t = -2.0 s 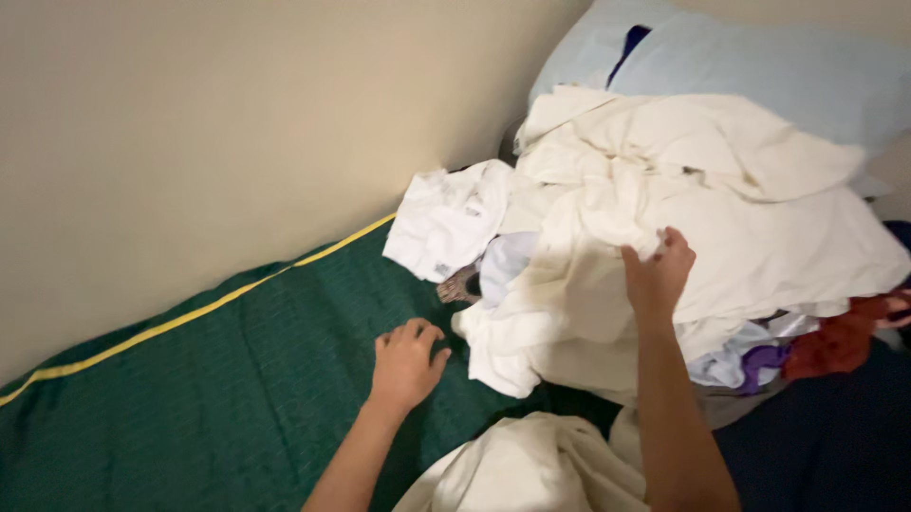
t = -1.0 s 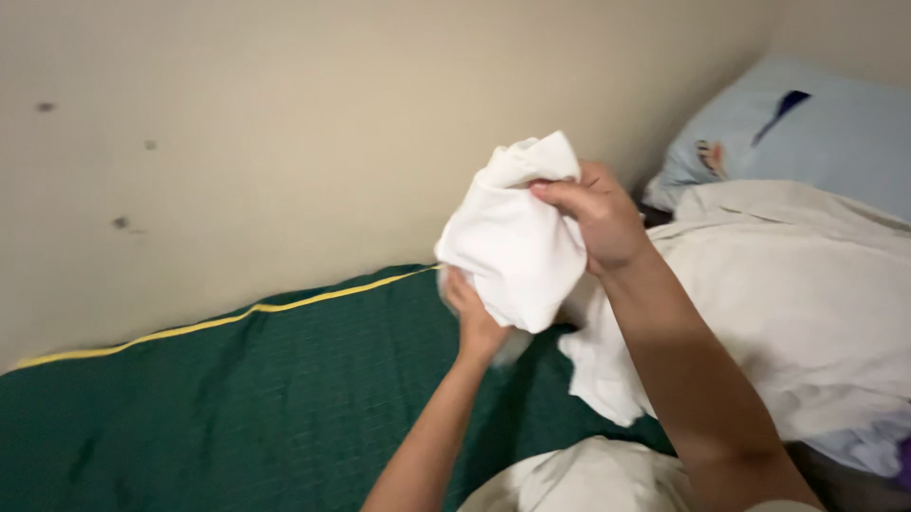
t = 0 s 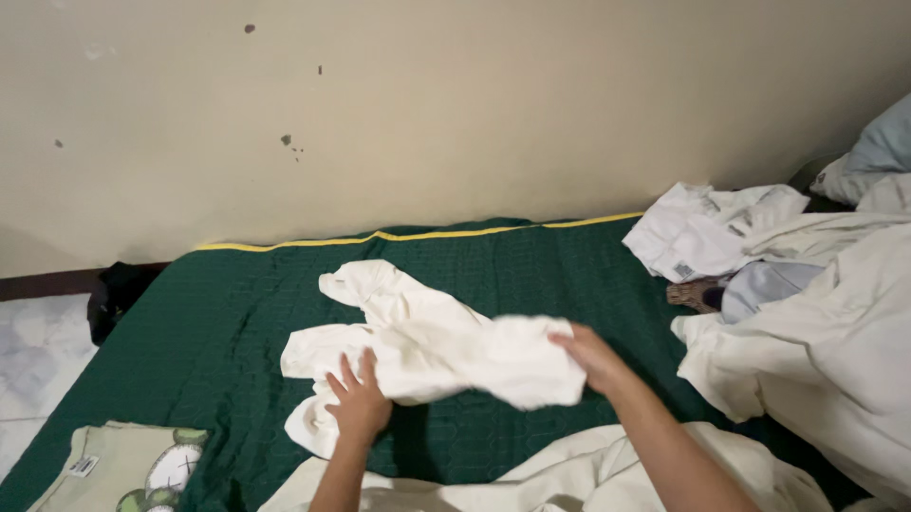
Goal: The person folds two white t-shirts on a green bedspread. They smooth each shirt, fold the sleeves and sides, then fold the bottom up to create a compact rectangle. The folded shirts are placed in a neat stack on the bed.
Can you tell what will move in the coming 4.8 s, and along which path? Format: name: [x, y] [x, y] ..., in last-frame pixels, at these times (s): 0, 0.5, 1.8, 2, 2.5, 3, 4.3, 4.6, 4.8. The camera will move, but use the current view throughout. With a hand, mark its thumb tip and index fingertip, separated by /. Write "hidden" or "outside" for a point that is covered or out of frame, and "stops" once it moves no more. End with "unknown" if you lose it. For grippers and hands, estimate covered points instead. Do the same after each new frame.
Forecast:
white t-shirt with faint orange print: [424, 348] [406, 358] [487, 352] [482, 352] [485, 350] [528, 383] [492, 397] [481, 407] [486, 391]
left hand: [381, 388]/[366, 348] [501, 386]/[502, 377] [412, 433]/[402, 419] [460, 407]/[450, 409] [473, 368]/[462, 334] [510, 365]/[505, 370] [441, 357]/[474, 336] [438, 347]/[454, 329] [425, 347]/[426, 338]
right hand: [548, 335]/[539, 330] [541, 361]/[538, 328] [524, 397]/[514, 383] [460, 442]/[462, 409] [529, 380]/[518, 364] [606, 334]/[637, 285] [551, 312]/[557, 295] [533, 351]/[525, 346] [563, 320]/[551, 321]

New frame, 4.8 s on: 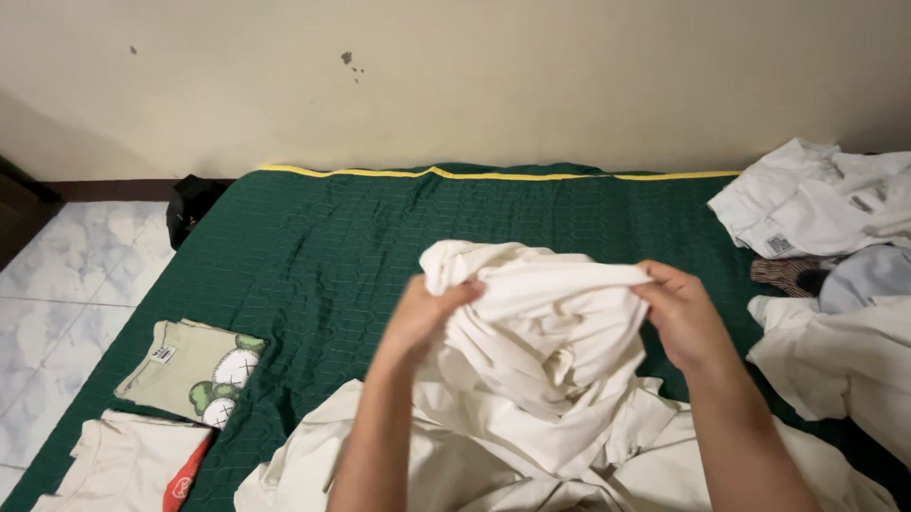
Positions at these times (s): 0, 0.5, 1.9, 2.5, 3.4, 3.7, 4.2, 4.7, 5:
white t-shirt with faint orange print: [538, 341] [558, 380] [557, 368] [490, 348] [486, 364] [497, 367] [504, 360] [519, 359] [522, 360]
left hand: [479, 288]/[479, 279] [560, 341]/[535, 344] [534, 321]/[498, 283] [377, 279]/[394, 275] [487, 376]/[483, 373] [397, 301]/[394, 290] [412, 334]/[398, 322] [499, 336]/[462, 321] [521, 344]/[515, 356]
right hand: [632, 279]/[618, 277] [602, 278]/[589, 272] [625, 269]/[614, 274] [575, 318]/[576, 297] [510, 389]/[508, 381] [592, 347]/[600, 345] [610, 360]/[610, 353] [557, 351]/[547, 336] [555, 364]/[552, 345]

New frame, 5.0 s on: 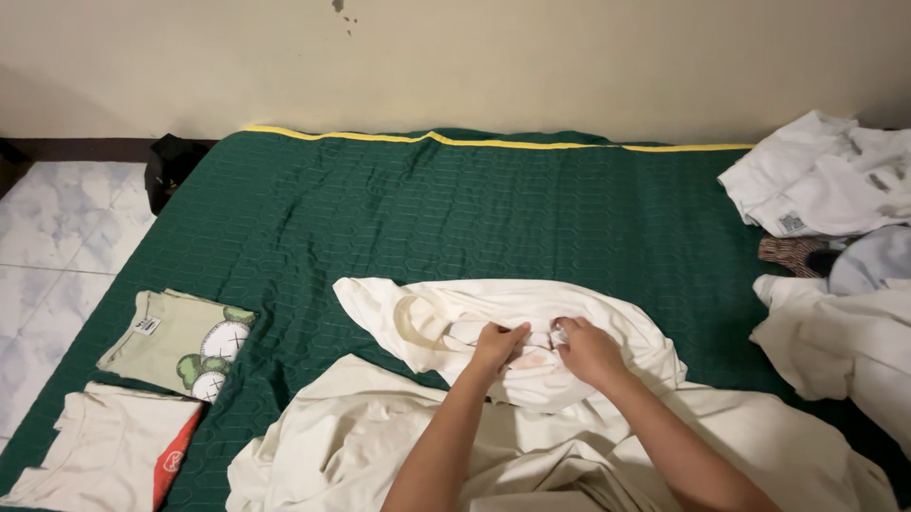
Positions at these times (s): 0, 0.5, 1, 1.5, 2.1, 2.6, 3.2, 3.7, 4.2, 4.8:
white t-shirt with faint orange print: [527, 341] [525, 331] [528, 347] [524, 352] [520, 363] [554, 348] [557, 348] [586, 343] [641, 264] [590, 174]
left hand: [526, 325]/[519, 337] [469, 261]/[475, 253] [471, 329]/[504, 327] [496, 354]/[522, 348] [481, 389]/[527, 350] [479, 380]/[484, 338] [403, 375]/[405, 386] [455, 335]/[440, 318] [543, 347]/[549, 362] [356, 147]/[345, 138]
right hand: [561, 346]/[558, 327] [594, 306]/[595, 296] [596, 322]/[603, 291] [542, 408]/[540, 406] [545, 311]/[481, 315] [726, 304]/[711, 285] [574, 365]/[578, 364] [497, 309]/[526, 271] [759, 98]/[782, 12] outside

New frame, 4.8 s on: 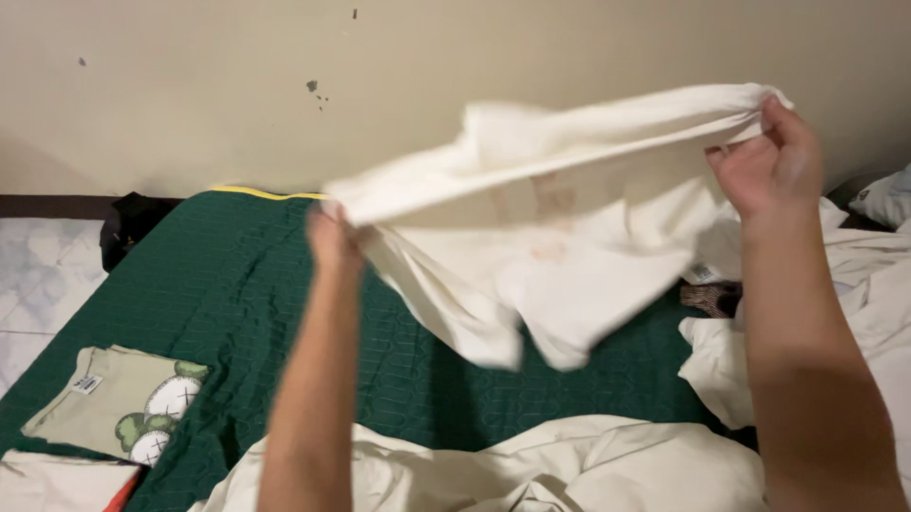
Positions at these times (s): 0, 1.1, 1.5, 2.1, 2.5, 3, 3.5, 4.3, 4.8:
white t-shirt with faint orange print: [548, 228] [495, 317] [490, 320] [491, 369] [493, 403] [489, 390] [467, 396] [454, 435] [495, 424]
left hand: [340, 197]/[330, 189] [361, 346]/[346, 356] [330, 324]/[330, 328] [222, 389]/[229, 395] [317, 356]/[304, 355] [393, 316]/[375, 309] [332, 335]/[338, 342] [378, 357]/[363, 351] [291, 313]/[292, 314]
right hand: [768, 100]/[755, 85] [563, 372]/[565, 355] [547, 375]/[552, 374] [759, 399]/[747, 403] [646, 359]/[635, 366] [600, 347]/[602, 351] [599, 426]/[581, 418] [550, 411]/[551, 404] [682, 332]/[683, 331]

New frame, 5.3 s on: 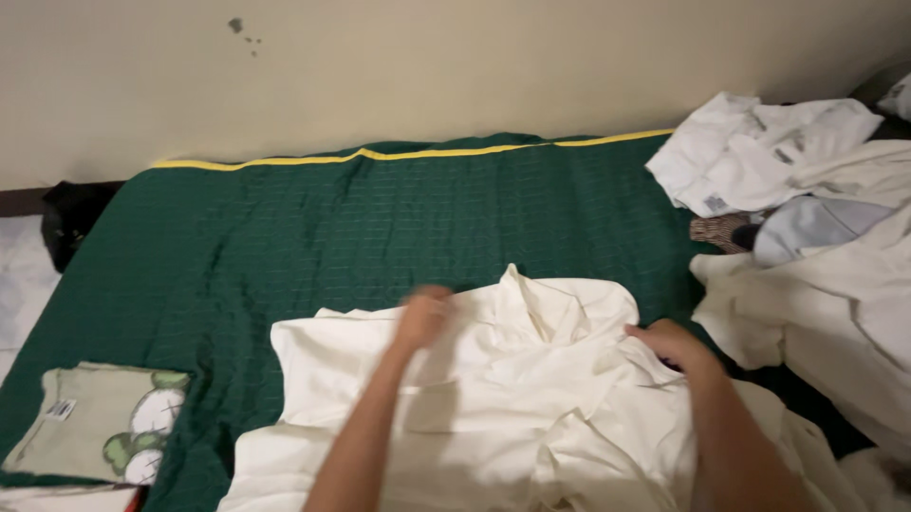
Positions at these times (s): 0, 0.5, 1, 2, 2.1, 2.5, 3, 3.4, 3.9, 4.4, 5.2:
white t-shirt with faint orange print: [477, 405] [467, 392] [503, 352] [481, 373] [480, 368] [468, 298] [448, 241] [453, 255] [446, 249] [450, 278] [459, 282]
left hand: [451, 309]/[455, 298] [545, 274]/[532, 276] [514, 140]/[503, 119] [298, 316]/[304, 328] [285, 304]/[293, 315] [259, 199]/[261, 206] [286, 159]/[269, 153] [302, 330]/[283, 331] [252, 352]/[264, 352] [291, 391]/[291, 401] [286, 408]/[268, 403]
right hand: [625, 329]/[643, 350] [605, 327]/[612, 326] [674, 291]/[667, 283] [563, 252]/[570, 244] [571, 240]/[581, 238] [601, 159]/[614, 170] [562, 103]/[567, 87] [556, 302]/[561, 289] [623, 301]/[620, 302] [605, 301]/[623, 298] [657, 306]/[662, 315]

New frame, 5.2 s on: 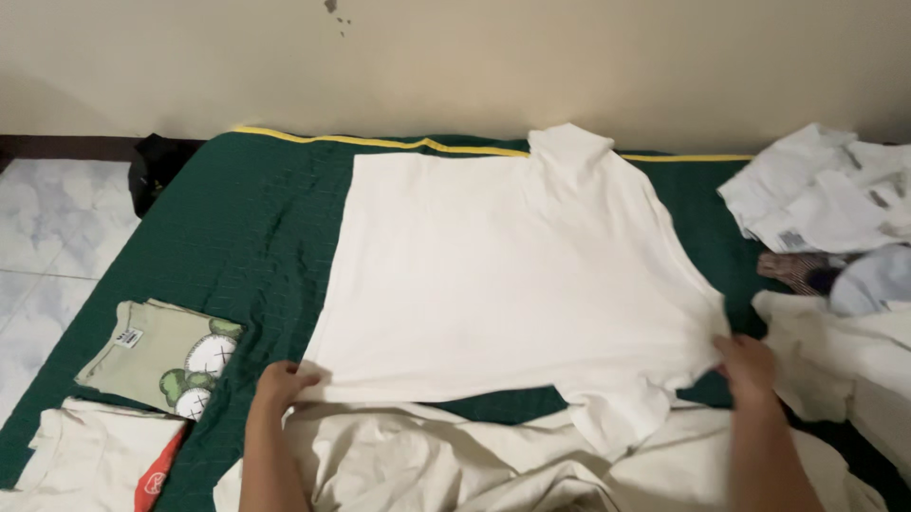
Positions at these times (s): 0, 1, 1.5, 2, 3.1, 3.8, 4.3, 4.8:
white t-shirt with faint orange print: [505, 277] [508, 263] [506, 265] [501, 246] [508, 256] [498, 267] [505, 260] [507, 253]
left hand: [320, 376]/[303, 369] [396, 217]/[373, 201] [366, 193]/[355, 191] [372, 178]/[355, 175] [487, 292]/[473, 266] [316, 353]/[297, 343] [310, 375]/[299, 377] [294, 360]/[295, 351]
right hand: [712, 332]/[715, 343] [591, 211]/[603, 186] [623, 174]/[634, 166] [600, 168]/[624, 145] [495, 303]/[490, 278] [689, 318]/[717, 302] [663, 358]/[674, 364] [683, 360]/[708, 347]

